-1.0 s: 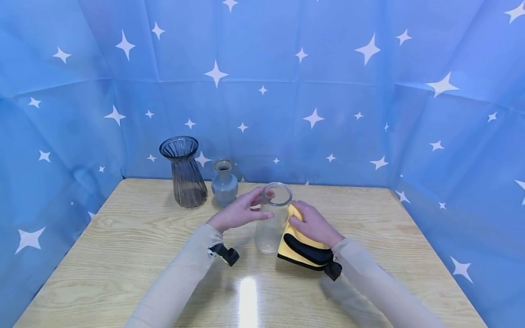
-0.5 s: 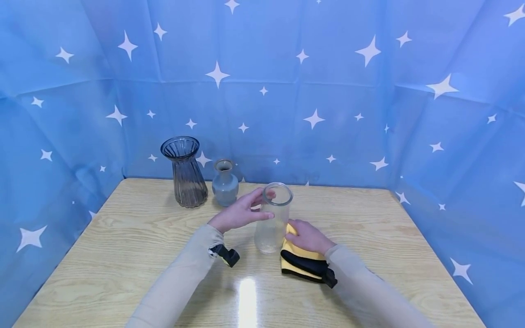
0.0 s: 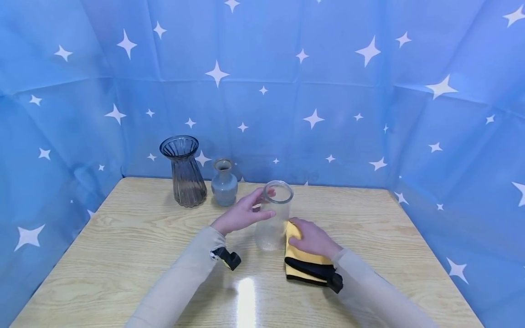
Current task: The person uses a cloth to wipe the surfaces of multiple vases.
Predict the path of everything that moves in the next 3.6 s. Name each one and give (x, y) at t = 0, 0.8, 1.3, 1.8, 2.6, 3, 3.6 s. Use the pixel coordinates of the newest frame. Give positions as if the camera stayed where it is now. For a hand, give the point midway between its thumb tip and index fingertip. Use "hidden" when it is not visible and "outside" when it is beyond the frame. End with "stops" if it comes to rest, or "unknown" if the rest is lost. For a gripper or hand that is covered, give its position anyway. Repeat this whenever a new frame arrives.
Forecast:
clear glass vase: (274, 216) (279, 209) (276, 204) (273, 196) (264, 182) stops
yellow cloth with black trim: (307, 257) (313, 251) (308, 245) (324, 255) (338, 254) (336, 250) (335, 251)
left hand: (282, 200) (286, 198) (283, 198) (278, 188) (268, 175) (265, 171) (254, 180)
right hand: (294, 229) (297, 220) (294, 219) (307, 227) (320, 229) (318, 226) (317, 224)

